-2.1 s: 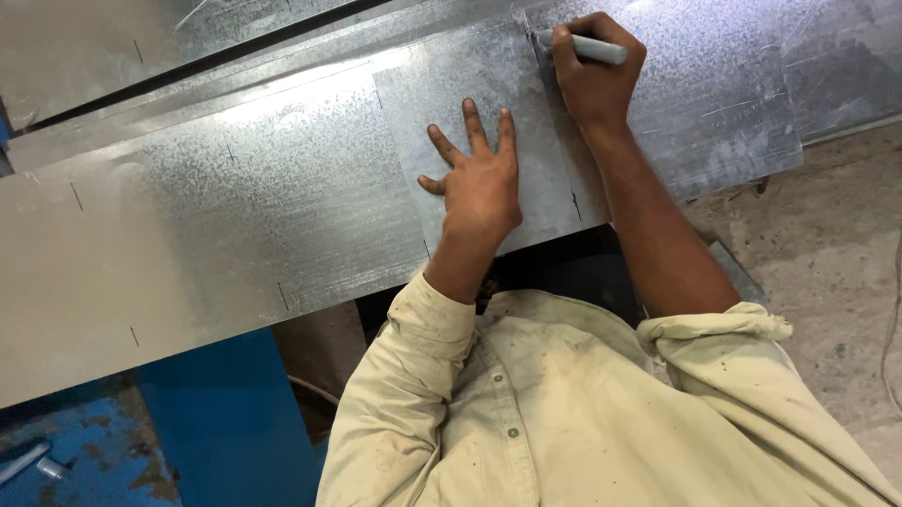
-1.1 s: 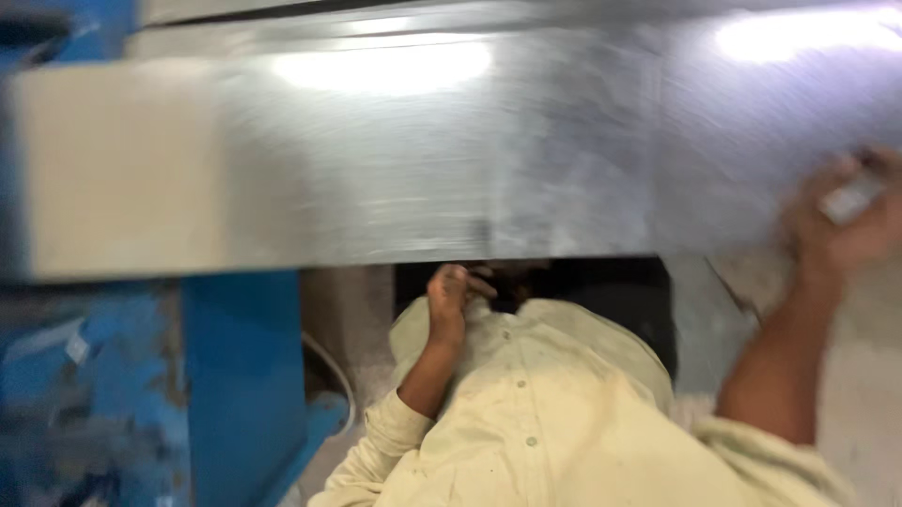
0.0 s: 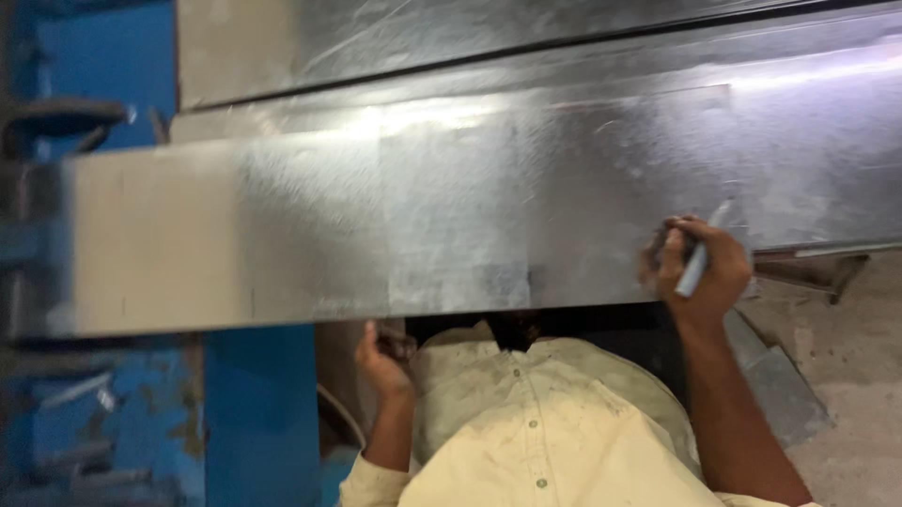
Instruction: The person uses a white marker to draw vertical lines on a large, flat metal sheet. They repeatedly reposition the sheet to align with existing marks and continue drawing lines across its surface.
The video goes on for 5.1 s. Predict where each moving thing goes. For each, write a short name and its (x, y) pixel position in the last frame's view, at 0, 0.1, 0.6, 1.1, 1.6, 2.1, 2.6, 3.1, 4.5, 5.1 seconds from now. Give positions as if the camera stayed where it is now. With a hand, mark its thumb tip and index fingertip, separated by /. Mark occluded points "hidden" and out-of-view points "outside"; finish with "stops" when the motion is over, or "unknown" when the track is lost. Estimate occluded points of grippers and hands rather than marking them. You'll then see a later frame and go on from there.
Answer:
white marker: (702, 253) (702, 253) (701, 255) (710, 251) (680, 279) (658, 285) (658, 284) (661, 284) (701, 297) (701, 292)
small rectangular metal template: (455, 208) (450, 202) (447, 205) (450, 199) (578, 215) (599, 202) (593, 203) (594, 199) (597, 193) (600, 193)
left hand: (369, 325)/(395, 340) (377, 321)/(395, 335) (443, 223)/(392, 193) (453, 209)/(388, 188) (537, 272)/(494, 222) (522, 321)/(513, 247) (520, 315)/(514, 249) (521, 315)/(514, 250) (523, 310)/(514, 245) (528, 309)/(514, 240)
right hand: (681, 230)/(684, 223) (678, 227)/(681, 221) (679, 230)/(684, 226) (691, 230)/(701, 221) (621, 306)/(650, 249) (612, 312)/(627, 260) (608, 310)/(626, 258) (607, 314)/(631, 261) (647, 300)/(673, 278) (645, 296)/(672, 275)

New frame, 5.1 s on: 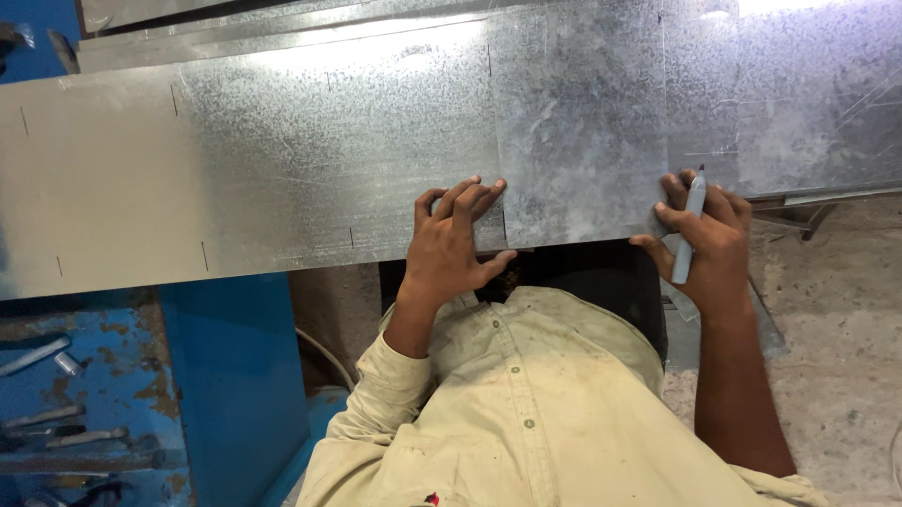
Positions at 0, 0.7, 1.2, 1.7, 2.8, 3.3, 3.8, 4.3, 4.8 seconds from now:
white marker: (689, 227) (692, 225) (690, 222) (695, 221) (718, 250) (715, 255) (713, 239) (871, 153) (791, 64)
small rectangular metal template: (585, 123) (583, 121) (582, 119) (587, 120) (592, 136) (590, 129) (587, 123) (593, 118) (610, 132)
left hand: (513, 253)/(495, 180) (513, 248)/(494, 181) (512, 246)/(496, 179) (511, 250)/(494, 182) (518, 255)/(501, 194) (516, 255)/(499, 192) (509, 251)/(499, 185) (532, 205)/(523, 113) (609, 168)/(656, 94)
right hand: (632, 234)/(660, 212) (638, 234)/(662, 208) (632, 234)/(660, 206) (643, 237)/(667, 204) (676, 244)/(684, 236) (671, 243)/(679, 235) (666, 232)/(676, 224) outside/(862, 94) (751, 23)/(746, 33)

